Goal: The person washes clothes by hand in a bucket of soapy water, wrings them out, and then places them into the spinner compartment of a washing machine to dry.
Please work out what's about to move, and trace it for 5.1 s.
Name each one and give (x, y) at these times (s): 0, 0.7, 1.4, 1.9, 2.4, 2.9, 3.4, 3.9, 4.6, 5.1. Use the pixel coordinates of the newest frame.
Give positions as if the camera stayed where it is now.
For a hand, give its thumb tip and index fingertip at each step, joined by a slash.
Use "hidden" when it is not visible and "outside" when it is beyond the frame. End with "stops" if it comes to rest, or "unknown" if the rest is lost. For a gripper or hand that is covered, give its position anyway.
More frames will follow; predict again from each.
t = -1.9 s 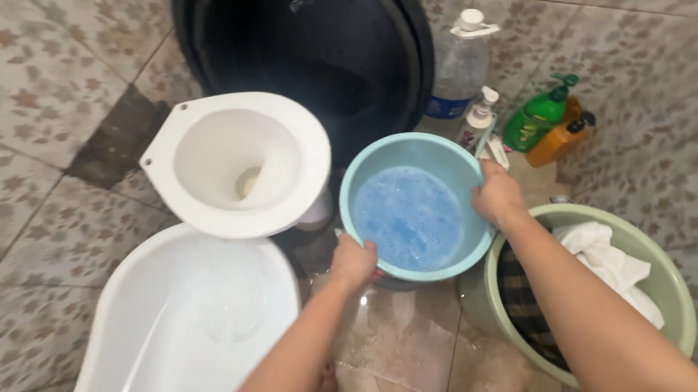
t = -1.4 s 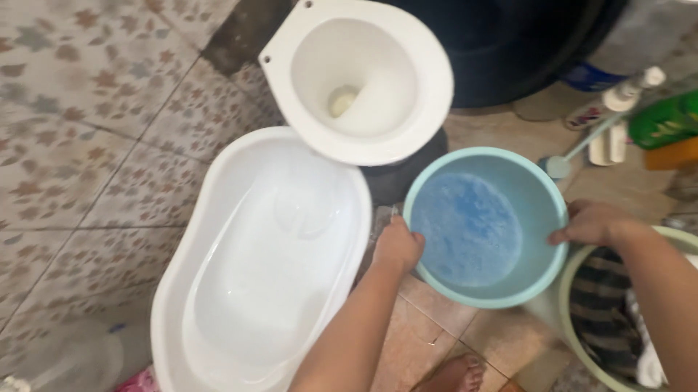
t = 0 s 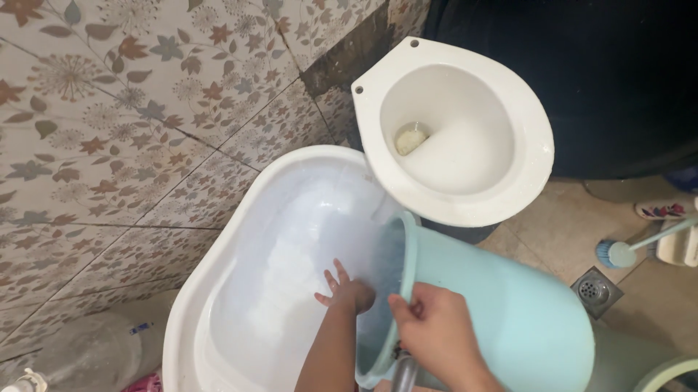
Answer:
light blue bucket: (480, 310) outside hidden hidden outside outside outside stops
pale green bucket: (654, 370) (654, 370) (654, 370) (654, 370) outside (570, 354) outside stops
dark plaid garment: outside outside outside outside outside (569, 338) outside stops
crumpled white garment: outside outside outside outside outside (630, 387) outside stops
left hand: (364, 293)/(362, 282) (246, 285)/(257, 267) (255, 305)/(268, 296) outside (653, 391)/(616, 369) (512, 296)/(483, 280) outside outside unknown
right hand: (390, 294)/(403, 311) (255, 316)/(273, 321) (468, 336)/(465, 345) outside outside outside outside unknown

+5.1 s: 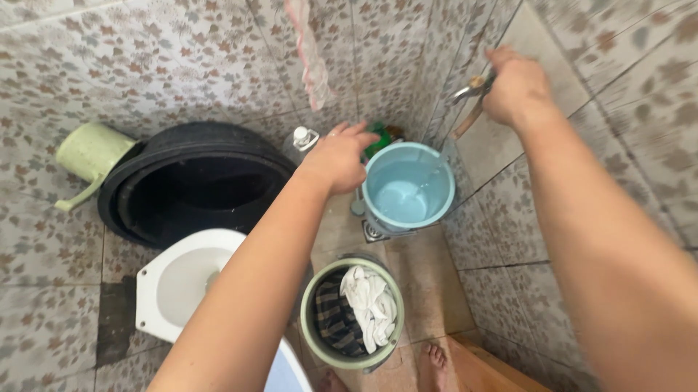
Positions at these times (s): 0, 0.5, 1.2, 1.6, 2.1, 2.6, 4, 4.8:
pale green bucket: (351, 314) (351, 314) (337, 349) outside outside outside hidden hidden
dark plaid garment: (334, 316) (334, 316) (314, 370) outside outside hidden hidden hidden
crumpled white garment: (370, 305) (370, 305) (358, 335) outside outside outside hidden hidden
left hand: (355, 169)/(374, 139) (303, 339)/(302, 341) (280, 370)/(285, 375) outside outside unknown
right hand: (490, 94)/(484, 49) (418, 295)/(424, 276) (378, 283)/(385, 298) outside outside outside unknown

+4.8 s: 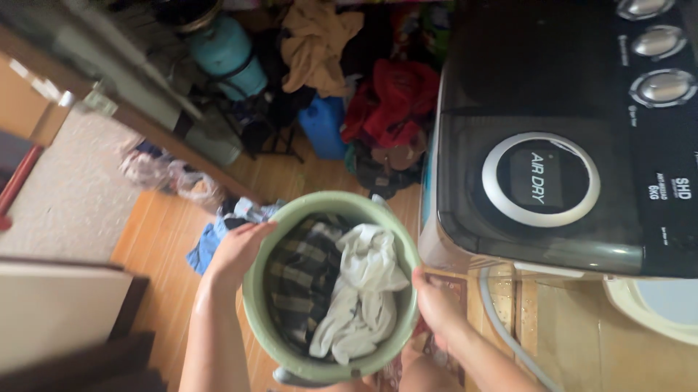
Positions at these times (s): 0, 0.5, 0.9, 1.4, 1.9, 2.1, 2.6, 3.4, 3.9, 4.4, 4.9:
pale green bucket: (332, 286) (373, 309) (414, 344) (479, 342) (471, 322) stops
dark plaid garment: (301, 281) (350, 293) (402, 320) (470, 323) (466, 304) stops
crumpled white garment: (361, 290) (386, 330) (418, 363) (473, 358) (472, 340) stops
dark translucent spinner lid: (540, 182) (540, 182) (540, 182) (540, 182) (540, 182) (543, 173) (693, 153) outside stops
translucent slotted inner lid: hidden hidden hidden hidden hidden hidden (523, 189) (554, 184) (621, 191) stops
left hand: (273, 222)/(274, 232) (348, 256)/(337, 252) (401, 289)/(409, 285) (484, 313)/(499, 309) (464, 182)/(434, 155) (469, 164)/(441, 164) outside (560, 126)/(529, 156) (500, 148)/(502, 148) (492, 135)/(494, 139) (501, 120)/(500, 130)
right hand: (417, 265)/(403, 277) (437, 345)/(430, 344) (453, 391)/(452, 386) (485, 383)/(495, 382) (573, 270)/(573, 252) (552, 236)/(544, 219) (473, 205)/(482, 188) (481, 223)/(486, 195) (532, 187)/(535, 180) (455, 214)/(450, 219) (448, 218)/(445, 224)

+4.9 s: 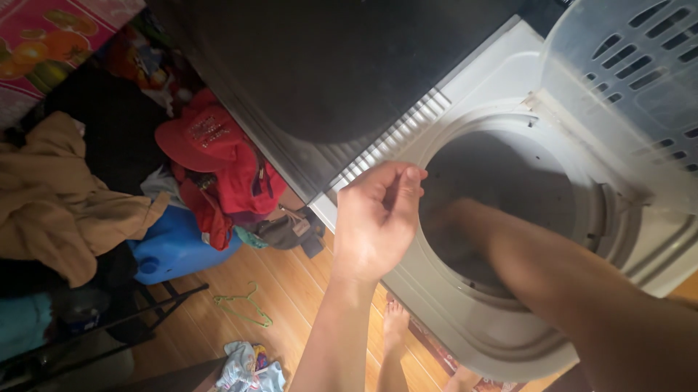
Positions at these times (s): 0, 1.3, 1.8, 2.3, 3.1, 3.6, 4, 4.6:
dark plaid garment: (523, 287) (523, 287) (523, 287) (516, 288) outside outside outside outside
dark plaid garment: hidden hidden hidden hidden hidden (525, 283) (525, 283) (543, 303)
left hand: (413, 173)/(420, 179) (357, 71)/(328, 77) (688, 386)/(685, 356) (558, 309)/(535, 285) outside/(606, 291) (496, 211)/(469, 186) outside (566, 371)/(576, 292)
right hand: (437, 263)/(437, 264) outside (589, 311)/(606, 296) (522, 309)/(559, 315) outside outside (617, 294)/(600, 287) (553, 305)/(568, 265)

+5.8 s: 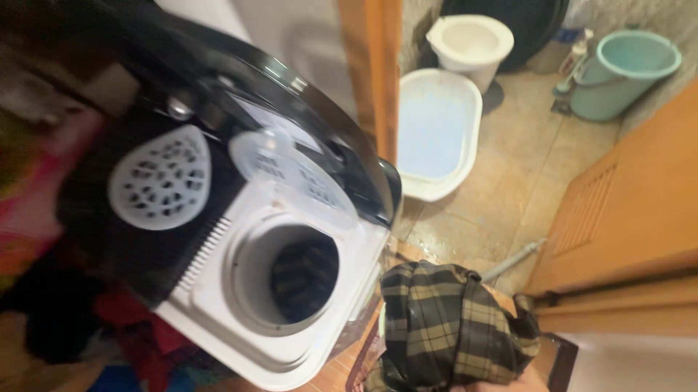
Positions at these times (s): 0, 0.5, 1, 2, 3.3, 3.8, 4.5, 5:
dark plaid garment: (453, 327) (207, 286) (279, 266) hidden (303, 256) hidden hidden hidden
bundle of white clothes: hidden hidden (389, 360) (442, 343) (477, 345) (254, 254) (349, 251) (349, 251)
left hand: (365, 311)/(366, 296) (186, 273)/(205, 245) (243, 282)/(244, 256) (423, 330)/(433, 322) (438, 339)/(452, 325) (224, 233)/(250, 223) (433, 354)/(440, 341) (448, 353)/(453, 350)
right hand: (454, 380)/(451, 322) (202, 312)/(196, 274) (319, 258)/(321, 241) (438, 349)/(453, 308) (499, 333)/(477, 319) (291, 215)/(270, 221) (450, 355)/(440, 345) outside

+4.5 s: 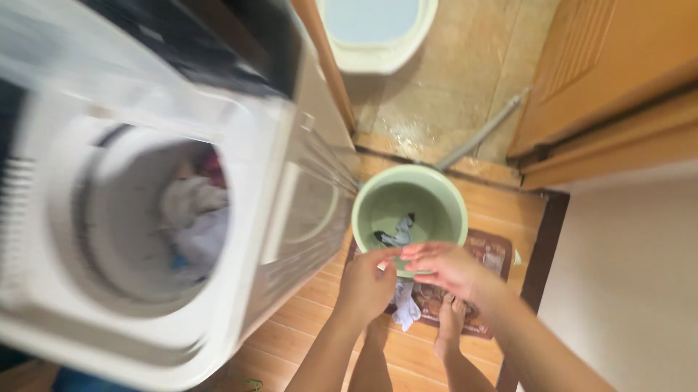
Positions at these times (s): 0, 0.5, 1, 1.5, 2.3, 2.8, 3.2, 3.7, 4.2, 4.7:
small white cloth: (405, 305) (415, 325) (399, 325) (396, 269) (398, 232) (395, 234) (376, 232) (394, 242) (380, 231) (380, 230)
gray and black sock: (399, 232) (399, 232) (399, 232) (399, 232) (399, 232) (399, 232) (399, 232) (422, 256) (423, 237) (404, 269)
left hand: (390, 268)/(396, 251) (414, 255)/(419, 250) (371, 297)/(385, 287) (338, 244)/(390, 218) (340, 243)/(395, 225) (343, 235)/(388, 222) (390, 245)/(382, 235) (392, 265)/(394, 244) (385, 252)/(384, 242) (384, 253)/(377, 239)
right hand: (415, 257)/(405, 250) (409, 304)/(409, 289) (443, 312)/(446, 305) (436, 310)/(434, 311) (424, 244)/(424, 227) (564, 176)/(564, 179) (486, 187)/(522, 148) (393, 283)/(398, 279) (424, 271)/(424, 264) (394, 263)/(395, 269)

